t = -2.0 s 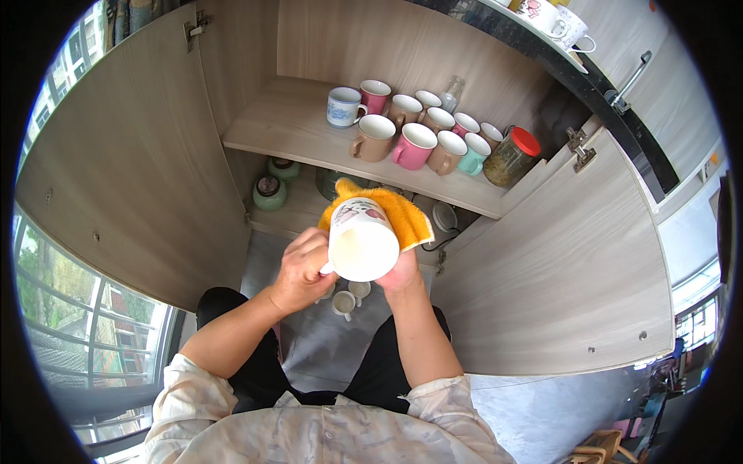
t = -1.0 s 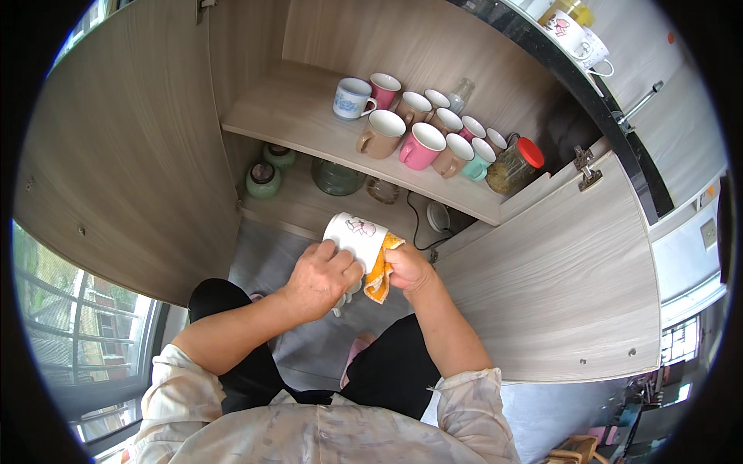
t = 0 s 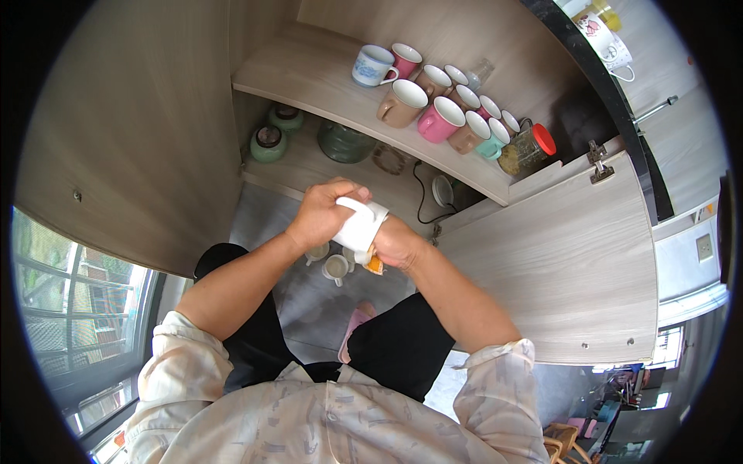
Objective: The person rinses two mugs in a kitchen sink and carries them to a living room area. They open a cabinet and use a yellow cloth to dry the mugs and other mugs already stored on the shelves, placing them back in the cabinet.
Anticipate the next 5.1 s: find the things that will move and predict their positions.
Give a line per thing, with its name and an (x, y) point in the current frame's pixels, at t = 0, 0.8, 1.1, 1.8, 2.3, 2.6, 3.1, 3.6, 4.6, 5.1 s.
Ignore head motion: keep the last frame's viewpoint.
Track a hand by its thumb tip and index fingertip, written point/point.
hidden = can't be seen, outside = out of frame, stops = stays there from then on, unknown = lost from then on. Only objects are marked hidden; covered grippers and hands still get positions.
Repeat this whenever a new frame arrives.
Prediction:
yellow cloth: (374, 263) (414, 185) (352, 177) (384, 193) (370, 203) (368, 212) (378, 211) (423, 190) (386, 178) (417, 187)
white cartoon mug: (360, 226) (346, 208) (342, 219) (370, 186) (295, 69) (287, 46) (286, 28) (292, 29) stops
white cartoon mug: (317, 251) (317, 251) (317, 251) (317, 251) (317, 251) (317, 251) (317, 251) (317, 251) (373, 189) (398, 199)
left hand: (358, 197)/(365, 197) (333, 174)/(351, 175) (340, 183)/(352, 178) (348, 204)/(345, 191) (281, 74)/(282, 91) (276, 47)/(279, 60) (274, 31)/(265, 35) (300, 250)/(294, 247) (360, 175)/(367, 197) (399, 217)/(385, 212)
right hand: (347, 227)/(334, 217) (410, 202)/(411, 178) (370, 192)/(377, 181) (369, 200)/(369, 185) (381, 196)/(375, 182) (377, 204)/(371, 193) (385, 201)/(381, 193) (449, 189)/(431, 174) (375, 190)/(381, 178) (407, 181)/(389, 175)

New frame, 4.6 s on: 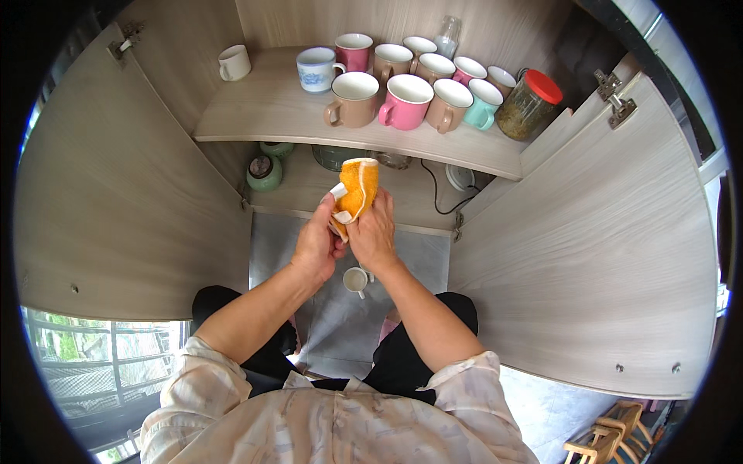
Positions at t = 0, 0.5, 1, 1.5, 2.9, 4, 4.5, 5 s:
yellow cloth: (358, 189) (396, 190) (395, 190) (349, 208) (385, 203) (339, 291) (349, 246) (371, 217)
white cartoon mug: (340, 206) (354, 218) (363, 226) (318, 213) (285, 222) (321, 271) (309, 242) (318, 235)
left hand: (326, 194)/(340, 215) (359, 238)/(349, 233) (350, 251)/(342, 239) (324, 245)/(319, 231) (259, 190)/(285, 193) (339, 246)/(343, 249) (305, 218)/(313, 216) (293, 194)/(298, 194)
right hand: (347, 206)/(353, 190) (382, 186)/(360, 184) (379, 196)/(363, 193) (363, 232)/(351, 197) (372, 234)/(367, 218) (324, 300)/(315, 285) (361, 233)/(342, 227) (361, 207)/(329, 205)

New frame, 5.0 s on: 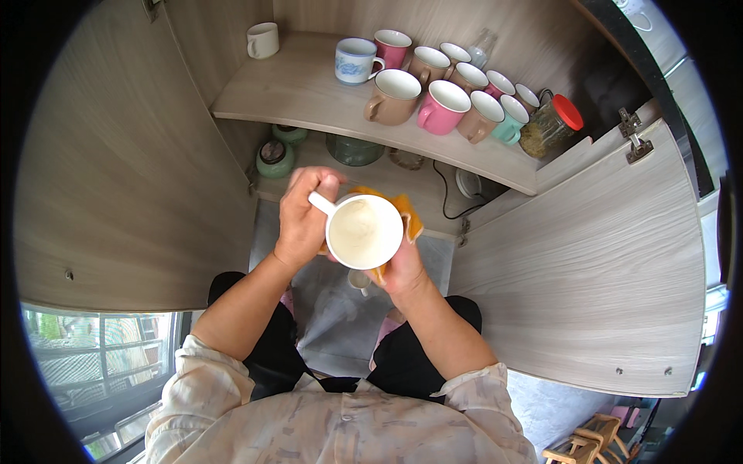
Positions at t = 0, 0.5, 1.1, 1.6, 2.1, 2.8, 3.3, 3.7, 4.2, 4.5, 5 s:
yellow cloth: (404, 217) (409, 199) (397, 213) (394, 215) (401, 222) (399, 229) (397, 228) (432, 210) (432, 203) (431, 202) (390, 198)
white cartoon mug: (363, 231) (377, 236) (293, 67) (296, 40) (301, 28) (285, 24) (276, 22) hidden hidden hidden (282, 24)
white cartoon mug: (359, 280) (359, 280) (359, 280) (359, 280) (359, 280) (359, 280) (359, 280) (359, 280) (359, 280) (354, 273) (372, 204)
left hand: (336, 185)/(339, 186) (353, 245)/(359, 231) (277, 90)/(279, 106) (294, 44)/(297, 55) (302, 35)/(304, 39) (306, 34)/(305, 32) (297, 32)/(279, 33) (362, 158)/(365, 167) (364, 296)/(358, 299) (355, 286)/(357, 294) (341, 209)/(353, 230)
right hand: (395, 206)/(361, 201) (398, 196)/(394, 193) (393, 200)/(392, 196) (389, 206)/(386, 203) (394, 216)/(391, 214) (397, 219)/(392, 217) (395, 219)/(392, 216) (435, 200)/(431, 196) (443, 192)/(437, 185) (439, 190)/(434, 183) (388, 212)/(387, 199)

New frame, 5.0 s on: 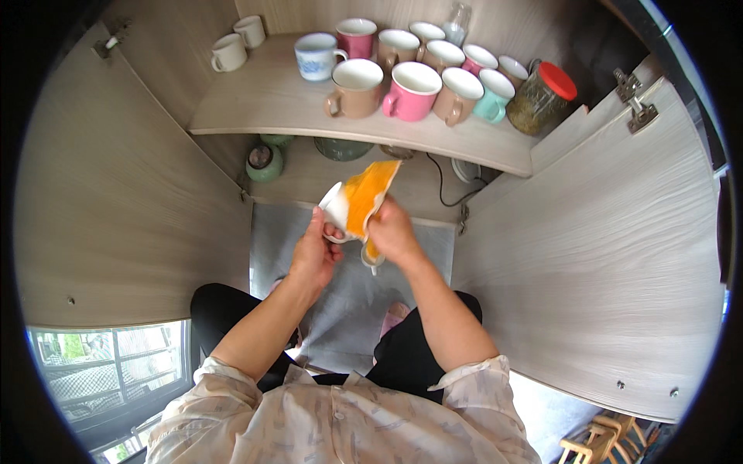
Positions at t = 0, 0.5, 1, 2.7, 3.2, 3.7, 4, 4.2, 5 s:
yellow cloth: (368, 195) (377, 184) (347, 178) (390, 212) (362, 212) (391, 211) (386, 197) (389, 195) (371, 220)
white cartoon mug: (337, 206) (331, 212) (336, 231) (333, 229) (315, 243) (307, 230) (321, 220) (269, 148) (274, 37)
left hand: (319, 211)/(333, 231) (356, 242)/(329, 247) (343, 256)/(334, 241) (339, 261)/(341, 257) (332, 269)/(315, 264) (306, 258)/(307, 238) (310, 229)/(317, 243) (246, 157)/(270, 181) (268, 38)/(274, 48)
right hand: (366, 210)/(365, 196) (366, 180)/(359, 184) (385, 180)/(327, 185) (368, 215)/(360, 212) (360, 225)/(368, 216) (383, 193)/(360, 188) (373, 211)/(359, 205) (382, 193)/(373, 193) (361, 217)/(356, 220)

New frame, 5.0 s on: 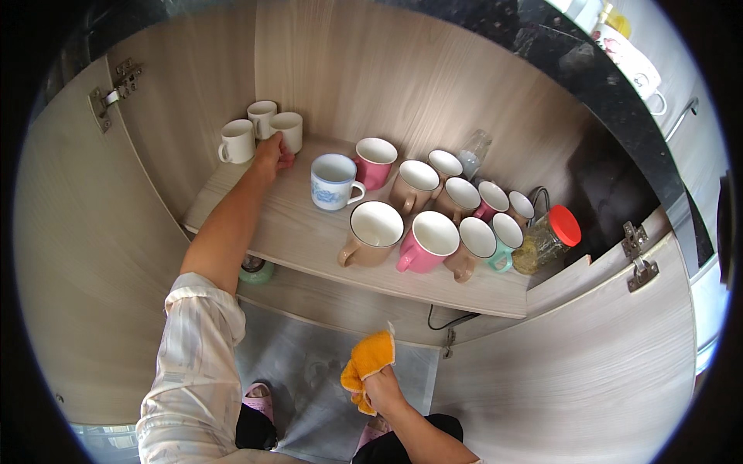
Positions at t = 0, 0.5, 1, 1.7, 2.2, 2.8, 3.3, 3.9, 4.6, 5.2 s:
yellow cloth: (368, 362) (378, 355) (429, 352) (453, 344) (423, 340) (352, 363) (389, 339) (388, 390) (401, 340) (390, 363)
white cartoon mug: (354, 376) (354, 376) (354, 376) (349, 370) (360, 366) (323, 366) (336, 368) (344, 393) (362, 398) (331, 374)
left hand: (280, 133)/(284, 146) (280, 120)/(283, 133) (344, 348)/(342, 352) (351, 380)/(351, 384) (347, 388)/(345, 376) (323, 399)/(323, 396) (335, 391)/(328, 389) (345, 431)/(326, 425) (353, 419)/(343, 402) (327, 393)/(322, 396)
right hand: (358, 359)/(352, 360) (368, 353)/(363, 356) (432, 344)/(419, 342) (448, 348)/(442, 339) (394, 364)/(398, 347) (351, 351)/(351, 343) (369, 351)/(367, 345) (390, 371)/(360, 350) (388, 345)/(376, 340) (360, 384)/(354, 369)

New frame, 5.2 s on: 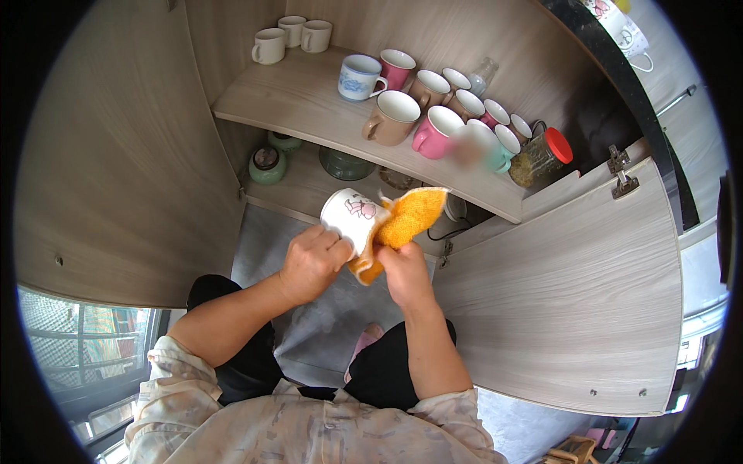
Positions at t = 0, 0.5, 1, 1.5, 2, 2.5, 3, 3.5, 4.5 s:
yellow cloth: (404, 223) (361, 276) (360, 244) (369, 236) (386, 247) (382, 250) (386, 249) (385, 248) (414, 226)
white cartoon mug: (353, 219) (342, 263) (326, 217) (279, 67) (295, 55) (296, 49) stops
blue patterned mug: (360, 78) (360, 78) (360, 78) (360, 78) (360, 78) (360, 78) (364, 68) (323, 63) (375, 189)
left hand: (342, 254)/(338, 253) (332, 290)/(329, 282) (322, 251)/(316, 247) (267, 69)/(271, 87) (287, 55)/(291, 69) (291, 66)/(292, 74) (385, 75)/(375, 102) (346, 77)/(339, 89) (341, 213)/(350, 200)
right hand: (375, 243)/(370, 229) (339, 285)/(333, 268) (372, 228)/(352, 214) (404, 220)/(377, 209) (422, 234)/(396, 221) (415, 236)/(390, 226) (417, 237)/(393, 226) (415, 237)/(392, 226) (443, 219)/(418, 201)

